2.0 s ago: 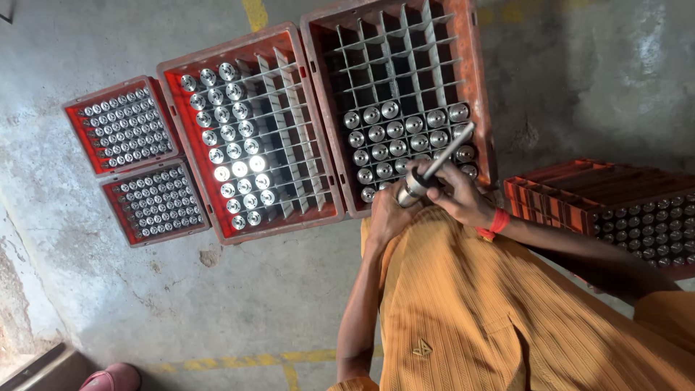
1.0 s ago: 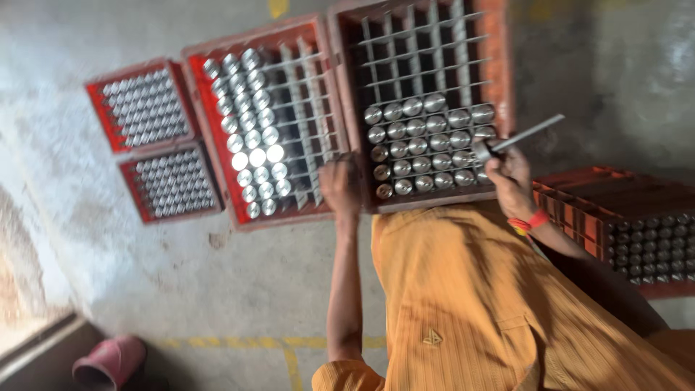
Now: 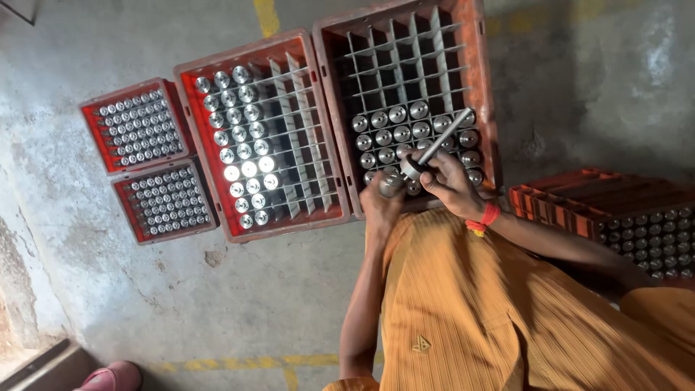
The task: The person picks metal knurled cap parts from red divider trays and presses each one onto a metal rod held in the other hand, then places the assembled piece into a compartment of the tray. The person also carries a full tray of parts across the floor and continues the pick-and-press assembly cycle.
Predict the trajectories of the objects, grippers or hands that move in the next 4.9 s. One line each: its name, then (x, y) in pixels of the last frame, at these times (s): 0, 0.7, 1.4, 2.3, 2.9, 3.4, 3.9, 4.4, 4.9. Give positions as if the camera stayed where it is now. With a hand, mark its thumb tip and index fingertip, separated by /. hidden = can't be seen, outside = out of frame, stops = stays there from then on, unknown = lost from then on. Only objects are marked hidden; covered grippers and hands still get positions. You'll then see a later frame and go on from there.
metal rod tool with pinned round head: (433, 148) (514, 116) (490, 141) (450, 156) (548, 121) (526, 157) (505, 118) (512, 109) (496, 92)
shiny metal cylinder part: (390, 185) (435, 125) (438, 105) stops
shiny metal cylinder part: (276, 199) (276, 199) (274, 197) (415, 190) (452, 105) (460, 99) stops
left hand: (403, 187)/(392, 177) (433, 140)/(428, 113) (279, 181)/(261, 174) (427, 199)/(421, 185) (441, 130)/(448, 96) (293, 202)/(280, 199) (218, 216)/(232, 206) (224, 213)/(213, 216) (276, 203)/(291, 198)
right hand: (422, 180)/(416, 161) (484, 134)/(484, 124) (466, 162)/(468, 149) (435, 188)/(428, 167) (514, 136)/(518, 124) (538, 153)/(528, 146) (486, 113)/(499, 88) (488, 105)/(500, 88) (468, 91)/(481, 100)

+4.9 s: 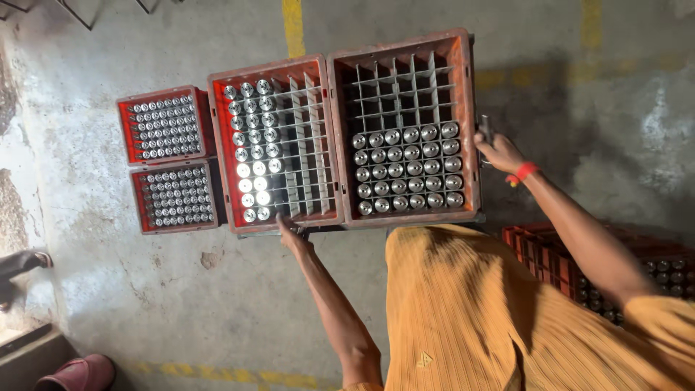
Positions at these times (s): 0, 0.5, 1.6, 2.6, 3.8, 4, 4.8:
metal rod tool with pinned round head: (485, 130) (479, 129) (449, 164) (416, 195) (523, 189) (527, 189) (482, 212)
shiny metal cylinder part: (275, 165) (275, 165) (272, 166) (359, 222) (404, 175) (354, 124) (358, 125)
left hand: (277, 207)/(292, 205) (287, 200)/(294, 201) (290, 176)/(268, 163) (383, 229)/(373, 221) (408, 189)/(398, 168) (352, 141)/(358, 112) (292, 148)/(271, 141)
right hand: (460, 126)/(473, 136) (447, 119)/(451, 119) (451, 167)/(435, 163) (395, 226)/(392, 199) (517, 168)/(505, 167) (520, 166)/(509, 168) (472, 194)/(466, 194)

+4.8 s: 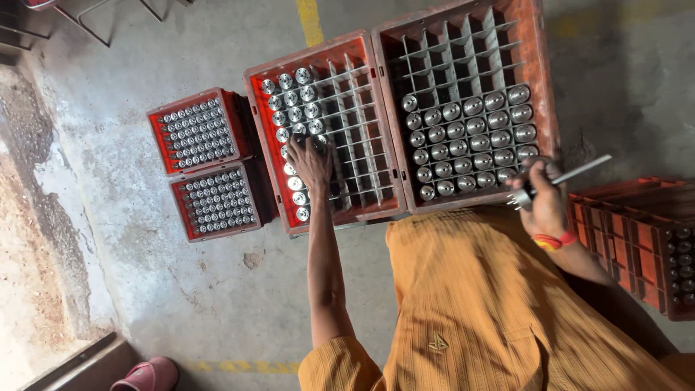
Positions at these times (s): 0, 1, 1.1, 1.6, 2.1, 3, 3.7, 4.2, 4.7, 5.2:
metal rod tool with pinned round head: (555, 182) (502, 189) (509, 189) (613, 150) (586, 178) (571, 197) (536, 191) (508, 181) (504, 180) (589, 151)
shiny metal cylinder part: (319, 142) (470, 209) (476, 209) (424, 115) (408, 76) stops
shiny metal cylinder part: (316, 126) (316, 126) (316, 126) (316, 126) (316, 126) (316, 126) (304, 139) (436, 204) (472, 208) (461, 147)
left hand: (332, 138)/(309, 134) (482, 219)/(465, 203) (487, 221)/(469, 206) (424, 129)/(403, 111) (387, 126)/(384, 113) (402, 94)/(390, 78) (313, 135)/(294, 134) (446, 209)/(438, 198) (486, 219)/(471, 201) (463, 162)/(449, 135)
right hand: (540, 164)/(532, 165) (481, 173)/(470, 178) (484, 176)/(473, 181) (596, 127)/(587, 128) (568, 157)/(559, 158) (556, 176)/(545, 176) (513, 183)/(503, 192) (479, 176)/(476, 168) (472, 177)/(469, 169) (555, 135)/(558, 128)

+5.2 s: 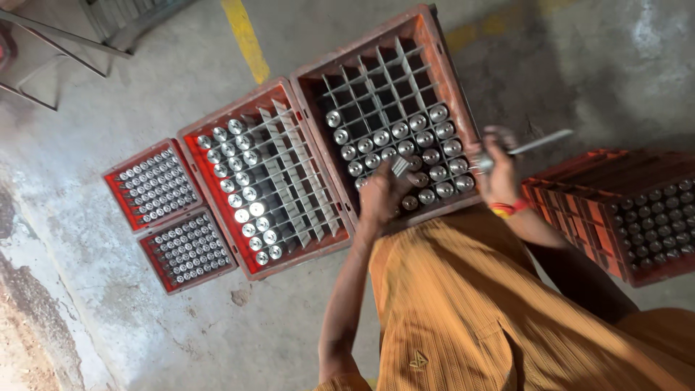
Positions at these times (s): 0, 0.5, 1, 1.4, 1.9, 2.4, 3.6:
metal rod tool with pinned round head: (519, 150) (527, 165) (493, 174) (495, 187) (439, 185) (490, 158) (495, 190)
shiny metal cylinder part: (401, 167) (319, 118) (322, 112) (325, 107) (328, 101) stops
shiny metal cylinder part: (250, 157) (250, 157) (254, 155) (274, 195) (410, 214) (390, 176) (328, 79)
left hand: (410, 177)/(393, 153) (325, 133)/(322, 112) (271, 148)/(248, 144) (299, 183)/(280, 182) (420, 219)/(411, 201) (403, 183)/(385, 166) (265, 132)/(241, 130)
right hand: (487, 139)/(488, 132) (501, 154)/(503, 146) (509, 147)/(495, 162) (473, 177)/(462, 178) (414, 181)/(409, 177) (475, 145)/(460, 136) (483, 175)/(472, 167)

